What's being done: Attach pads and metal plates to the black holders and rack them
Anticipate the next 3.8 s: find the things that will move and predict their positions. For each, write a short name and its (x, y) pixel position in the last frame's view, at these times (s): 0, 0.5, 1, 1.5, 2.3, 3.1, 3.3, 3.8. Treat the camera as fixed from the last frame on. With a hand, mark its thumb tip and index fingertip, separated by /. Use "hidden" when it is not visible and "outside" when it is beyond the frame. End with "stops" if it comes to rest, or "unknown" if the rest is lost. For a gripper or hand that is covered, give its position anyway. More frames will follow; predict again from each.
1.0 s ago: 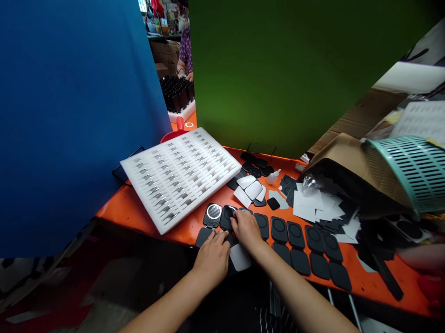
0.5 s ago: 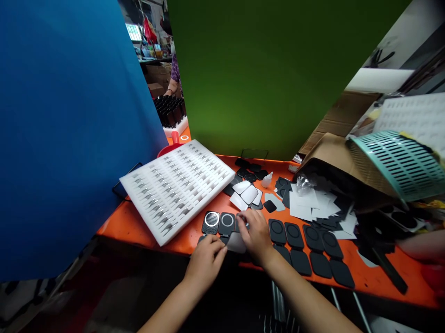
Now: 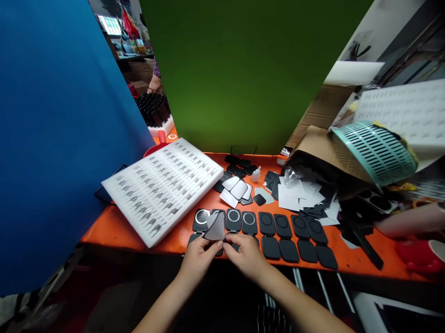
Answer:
black hinged holder: (199, 230) (199, 230) (199, 230) (200, 232) (230, 254) (237, 256) stops
black square pad: (216, 225) (304, 206) (229, 227) (232, 218) (229, 233) (236, 234) stops
white backing sheet: (216, 228) (233, 185) (215, 196) stops
left hand: (223, 243)/(226, 240) (238, 197)/(237, 205) (224, 234)/(232, 238) (200, 238)/(190, 220) (233, 262)/(230, 235) (241, 265)/(238, 238) (242, 266)/(239, 238) (246, 266)/(244, 241)
right hand: (227, 245)/(220, 250) (315, 215)/(310, 214) (239, 238)/(235, 232) (236, 222)/(239, 226) (238, 237)/(238, 239) (245, 240)/(245, 243) (245, 240)/(246, 244) (246, 240)/(249, 247)

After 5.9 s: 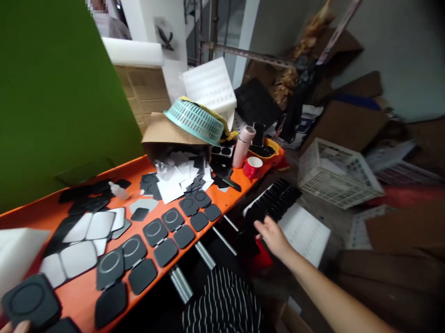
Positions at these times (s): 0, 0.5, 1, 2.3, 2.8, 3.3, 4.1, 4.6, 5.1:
black hinged holder: (254, 220) (318, 204) (308, 199) hidden hidden hidden hidden hidden hidden
black hinged holder: hidden (241, 226) (285, 210) (314, 198) hidden hidden hidden hidden hidden
black hinged holder: (194, 214) (194, 214) (194, 214) (194, 214) (194, 214) (188, 209) (201, 206) (196, 204) (213, 221)
black hinged holder: (207, 205) (207, 205) (207, 205) (207, 205) (207, 205) (200, 199) (314, 204) (306, 204) (301, 203)
right hand: (257, 223)/(259, 227) (323, 205)/(321, 209) (314, 201)/(311, 201) (307, 203)/(305, 207) (304, 213)/(304, 212) (200, 208)/(203, 200) (313, 207)/(314, 207) unknown

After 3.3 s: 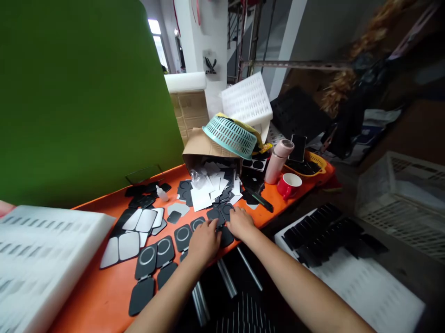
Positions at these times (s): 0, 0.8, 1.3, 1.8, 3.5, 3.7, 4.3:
black hinged holder: (216, 220) (228, 219) (223, 216) (238, 240) (349, 253) hidden hidden
black hinged holder: (227, 212) (388, 252) (373, 247) (362, 243) (370, 242) hidden hidden
left hand: (220, 232)/(219, 220) (234, 225)/(232, 211) (232, 222)/(229, 215) (256, 239)/(249, 225) (250, 289)/(251, 281) (218, 282)/(222, 272) (193, 268)/(194, 249)
right hand: (227, 221)/(231, 213) (386, 257)/(387, 257) unknown

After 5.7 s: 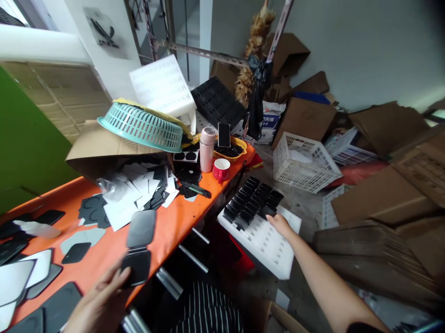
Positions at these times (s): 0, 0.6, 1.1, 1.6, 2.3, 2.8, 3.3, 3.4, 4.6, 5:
black hinged holder: (28, 326) (28, 326) (28, 326) (28, 326) outside outside (179, 289) (183, 286) (261, 223) hidden
black hinged holder: (64, 313) (64, 313) (64, 313) (64, 313) (47, 317) (229, 254) (265, 220) (262, 221) hidden hidden
black hinged holder: (138, 249) (277, 224) (264, 215) hidden hidden hidden hidden hidden hidden hidden
left hand: (145, 266)/(145, 251) (219, 283)/(221, 265) (158, 302)/(162, 288) outside outside (111, 322)/(127, 313) (185, 278)/(193, 278) (189, 275)/(196, 275) (191, 286)/(195, 277) (126, 311)/(137, 294)
right hand: (269, 215)/(269, 217) (273, 227)/(273, 239) (263, 218)/(271, 228) unknown

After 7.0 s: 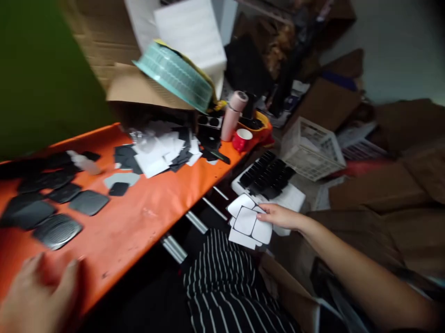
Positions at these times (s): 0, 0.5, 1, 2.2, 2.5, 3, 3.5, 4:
black hinged holder: (57, 231) (57, 231) (57, 231) (57, 231) (55, 229) (92, 263) (73, 276) (70, 282)

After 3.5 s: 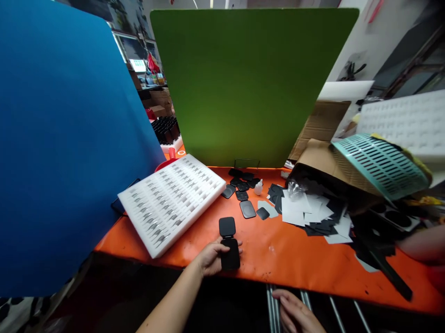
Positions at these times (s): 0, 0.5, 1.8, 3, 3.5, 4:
left hand: (229, 251)/(232, 238) (230, 252)/(232, 239) (225, 235)/(239, 249) (221, 234)/(235, 246) (222, 235)/(235, 245) (225, 236)/(236, 245)

